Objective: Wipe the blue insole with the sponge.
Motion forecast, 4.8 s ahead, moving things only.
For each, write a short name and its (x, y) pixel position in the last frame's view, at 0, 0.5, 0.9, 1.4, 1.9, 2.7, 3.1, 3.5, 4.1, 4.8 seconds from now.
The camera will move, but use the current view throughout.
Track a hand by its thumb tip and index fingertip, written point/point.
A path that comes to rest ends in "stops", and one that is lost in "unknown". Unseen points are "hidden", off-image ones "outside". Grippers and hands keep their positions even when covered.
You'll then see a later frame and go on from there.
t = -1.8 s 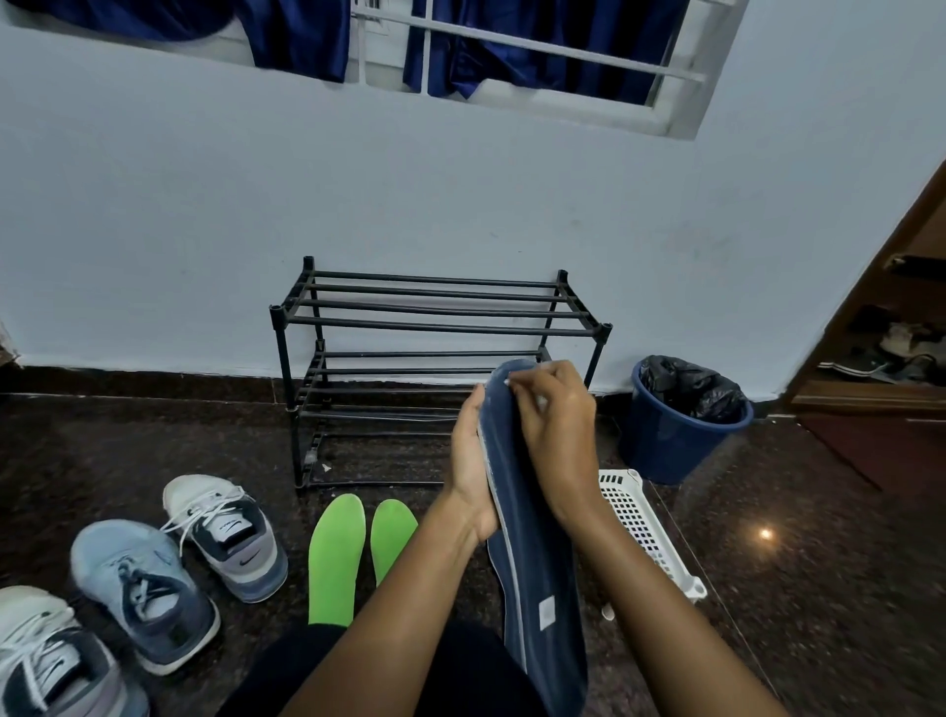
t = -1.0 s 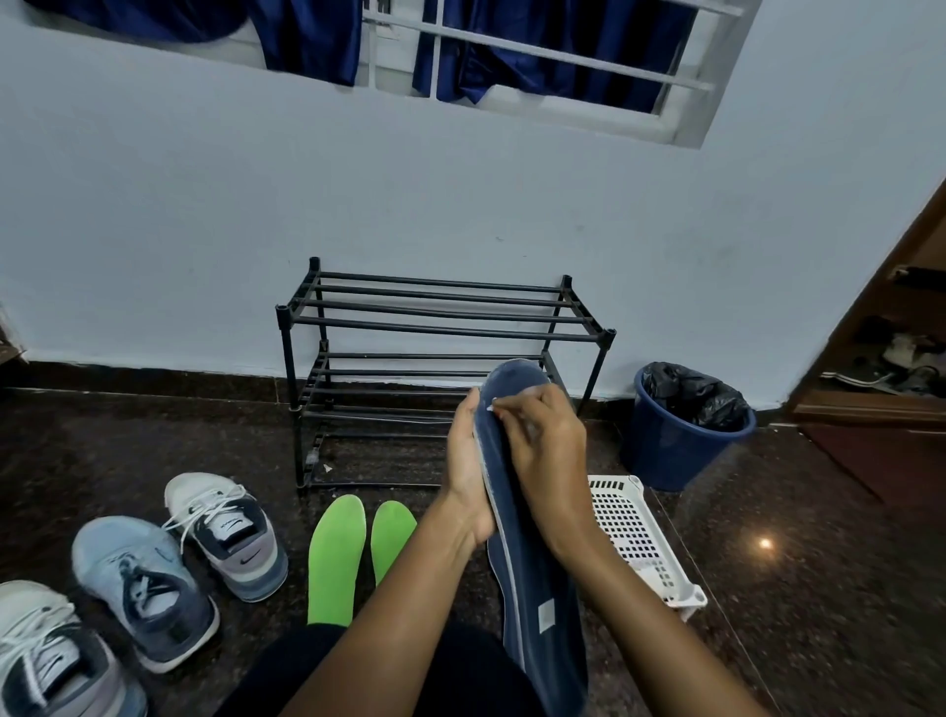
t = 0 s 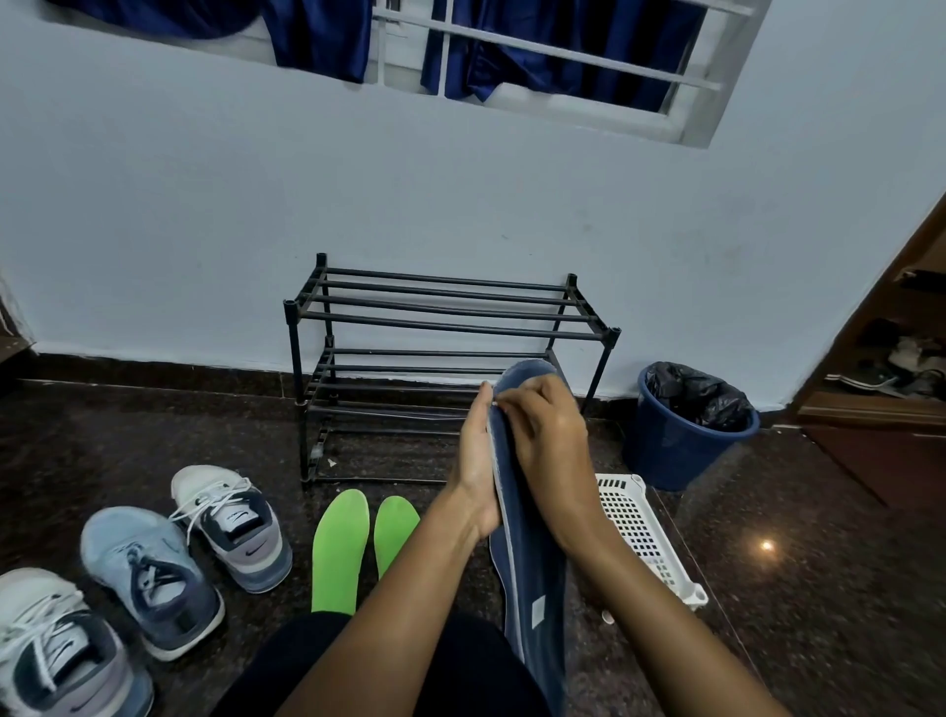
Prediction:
small white sponge: (500, 404) (514, 390) (510, 396) (496, 415) (488, 426) (497, 420) (493, 424) (516, 410) (495, 413) (518, 397)
left hand: (498, 383)/(550, 394) (489, 385)/(547, 400) (487, 386)/(544, 401) (480, 385)/(542, 401) (477, 385)/(544, 409) (477, 382)/(539, 402) (485, 381)/(542, 401) (491, 385)/(541, 413) (477, 382)/(539, 398) (489, 383)/(540, 404)
right hand: (511, 402)/(496, 401) (524, 389)/(515, 392) (520, 396)/(510, 394) (506, 412)/(491, 410) (499, 427)/(483, 424) (504, 423)/(491, 420) (503, 424)/(490, 420) (518, 409)/(508, 403) (502, 411)/(492, 410) (525, 392)/(515, 391)

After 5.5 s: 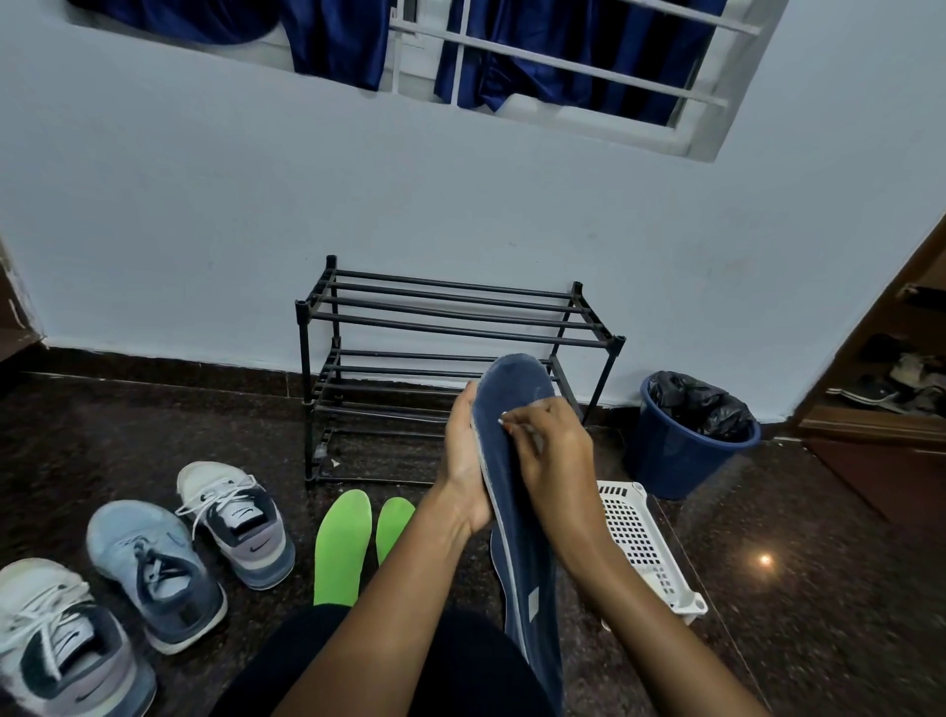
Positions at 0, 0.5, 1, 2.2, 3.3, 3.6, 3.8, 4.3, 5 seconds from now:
small white sponge: (506, 423) (557, 403) (556, 400) (527, 391) (517, 387) (515, 392) (511, 387) (500, 396) (488, 405)
left hand: (484, 384)/(543, 404) (488, 380)/(551, 405) (491, 380)/(544, 406) (487, 381)/(543, 403) (474, 391)/(531, 409) (478, 396)/(529, 413) (475, 392)/(526, 410) (462, 384)/(537, 407) (452, 383)/(533, 406)
right hand: (513, 422)/(503, 418) (541, 393)/(563, 365) (541, 392)/(550, 377) (532, 389)/(523, 386) (520, 387)/(512, 384) (520, 389)/(511, 389) (517, 387)/(511, 390) (508, 399)/(497, 398) (502, 401)/(489, 401)

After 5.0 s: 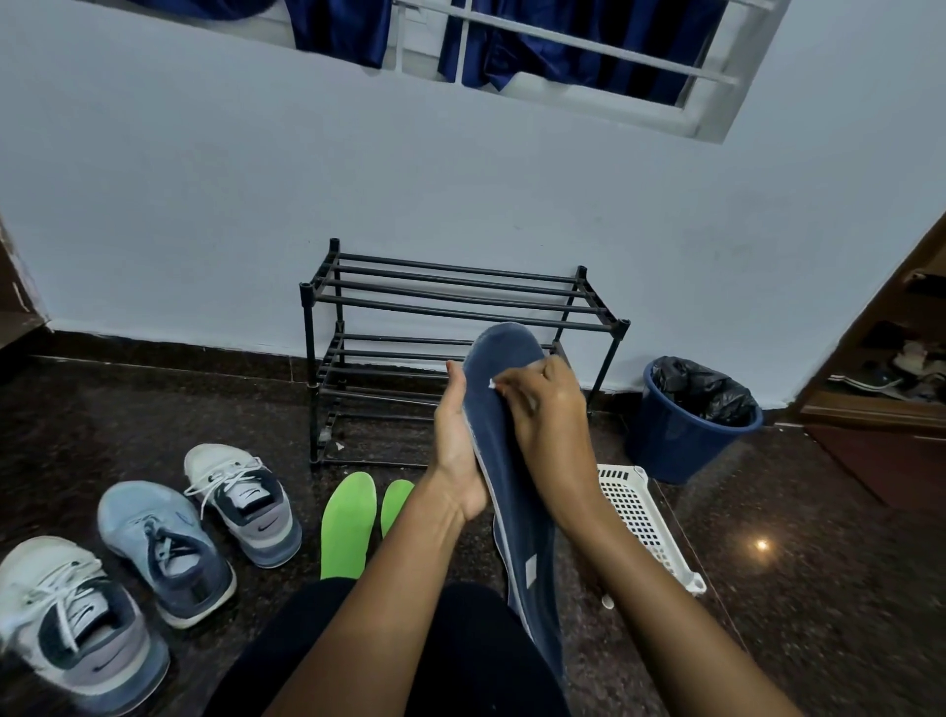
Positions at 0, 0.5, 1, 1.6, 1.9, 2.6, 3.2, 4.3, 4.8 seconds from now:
small white sponge: (495, 384) (475, 408) (476, 415) (489, 413) (475, 433) (491, 418) (504, 398) (524, 381) (520, 385)
left hand: (459, 363)/(539, 386) (443, 357)/(551, 378) (445, 354)/(547, 380) (447, 356)/(558, 377) (442, 356)/(544, 371) (444, 355)/(546, 375) (443, 360)/(534, 383) stops
right hand: (509, 380)/(496, 380) (486, 404)/(472, 401) (495, 414)/(479, 410) (501, 414)/(486, 410) (487, 435)/(470, 431) (504, 416)/(490, 413) (514, 396)/(502, 397) (532, 382)/(518, 379) (529, 385)/(516, 381)

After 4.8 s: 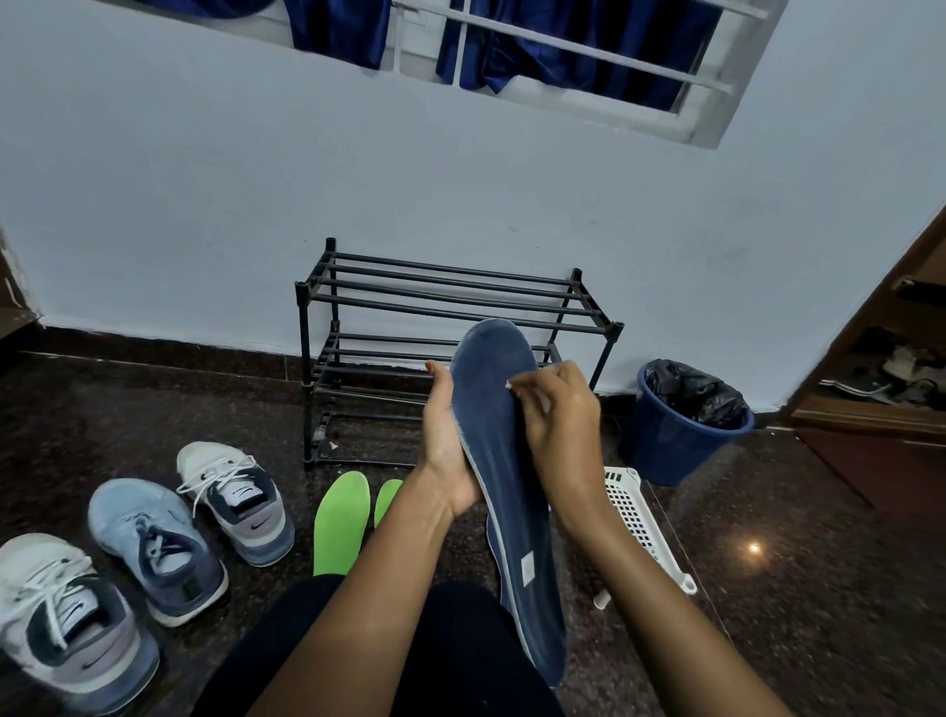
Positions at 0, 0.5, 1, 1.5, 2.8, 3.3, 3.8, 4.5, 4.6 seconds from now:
dark blue insole: (513, 492) (510, 493) (509, 495) (506, 493) (516, 460) (497, 450) (499, 453) (492, 455) (489, 457)
small white sponge: (513, 384) (493, 392) (488, 396) (485, 419) (509, 362) (523, 377) (500, 382) (489, 401) (475, 413)
left hand: (441, 359)/(524, 385) (438, 359)/(527, 383) (435, 359)/(523, 381) (433, 354)/(519, 385) (458, 343)/(528, 361) (431, 348)/(519, 364) (438, 351)/(527, 377) (429, 349)/(535, 375) (430, 350)/(535, 380)
right hand: (522, 385)/(509, 381) (506, 391)/(492, 388) (500, 395)/(486, 392) (493, 417)/(478, 416) (520, 361)/(507, 354) (513, 378)/(500, 353) (503, 382)/(492, 377) (490, 408)/(476, 398) (473, 419)/(463, 409)

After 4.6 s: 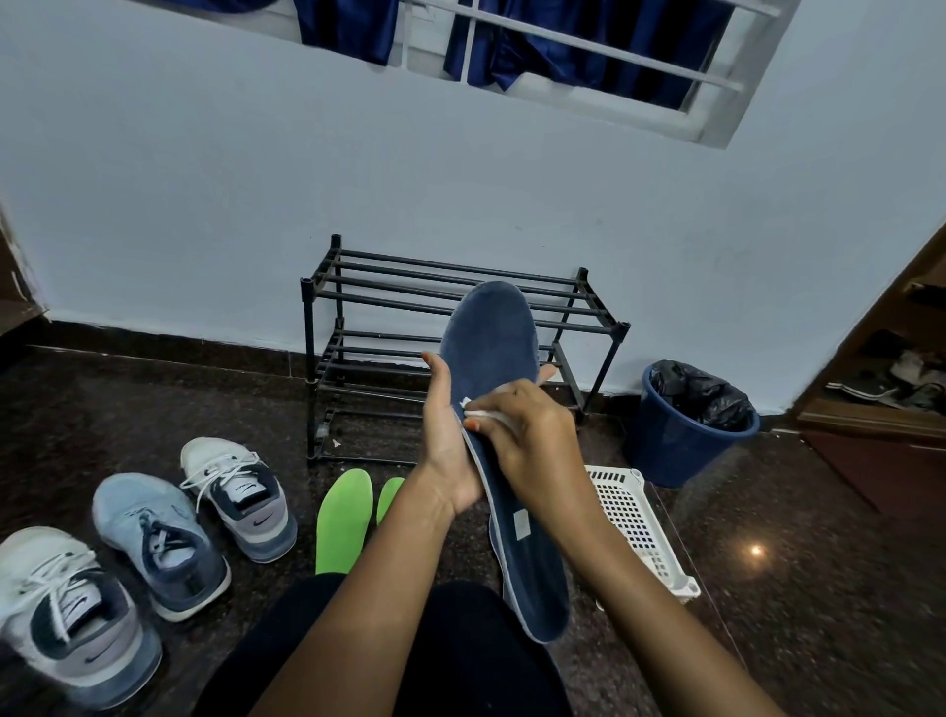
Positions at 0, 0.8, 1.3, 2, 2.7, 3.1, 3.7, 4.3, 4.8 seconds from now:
small white sponge: (482, 412) (485, 390) (485, 385) (477, 407) (497, 399) (498, 406) (502, 402) (526, 386) (532, 375)
right hand: (479, 418)/(469, 409) (507, 395)/(483, 388) (503, 389)/(478, 384) (495, 408)/(475, 402) (516, 404)/(497, 398) (514, 411)/(495, 405) (519, 410)/(498, 403) (538, 390)/(522, 381) (539, 378)/(527, 372)

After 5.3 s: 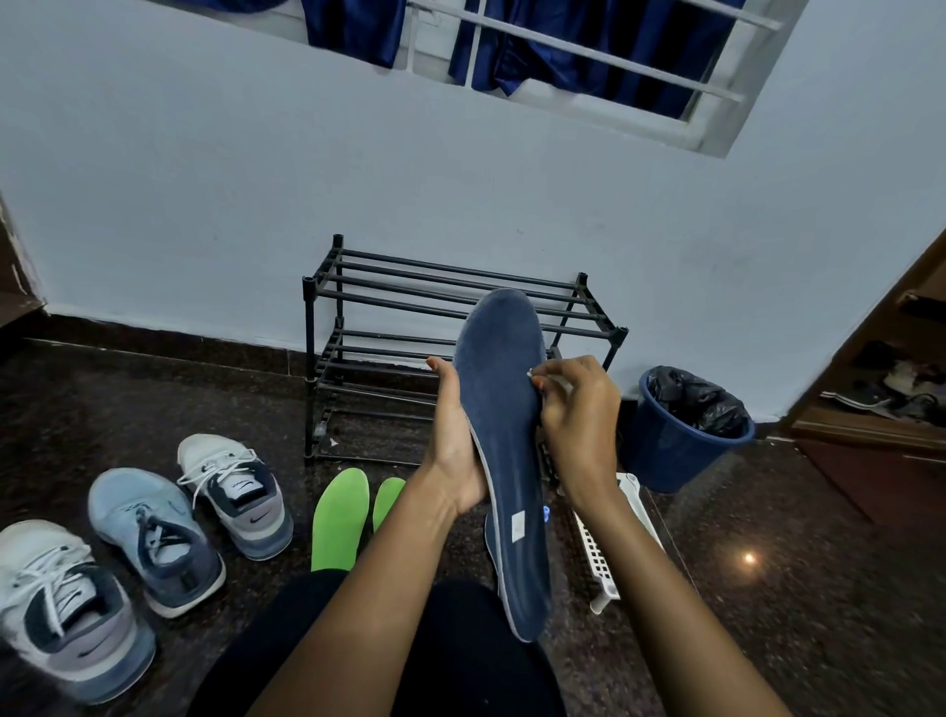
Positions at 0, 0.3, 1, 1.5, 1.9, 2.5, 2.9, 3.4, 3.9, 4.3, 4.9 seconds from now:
dark blue insole: (506, 457) (503, 454) (504, 451) (502, 449) (493, 450) (493, 451) (493, 452) (491, 453) (493, 453) (495, 451) (494, 436)
small white sponge: (535, 375) (506, 403) (530, 391) (514, 404) (478, 431) (490, 423) (483, 440) (480, 442) (481, 452) (519, 421) (522, 410)
left hand: (440, 354)/(534, 376) (436, 353)/(529, 374) (432, 352)/(525, 370) (430, 351)/(521, 369) (424, 351)/(516, 368) (423, 352)/(511, 366) (425, 353)/(508, 367) (422, 351)/(506, 368) (420, 349)/(503, 363) (416, 348)/(507, 364) (441, 346)/(527, 374)
right hand: (548, 380)/(532, 371) (524, 410)/(506, 403) (546, 398)/(528, 388) (532, 414)/(512, 403) (494, 434)/(475, 431) (509, 430)/(489, 423) (503, 445)/(481, 442) (499, 446)/(476, 442) (494, 457)/(474, 452) (507, 417)/(497, 411) (509, 409)/(494, 385)

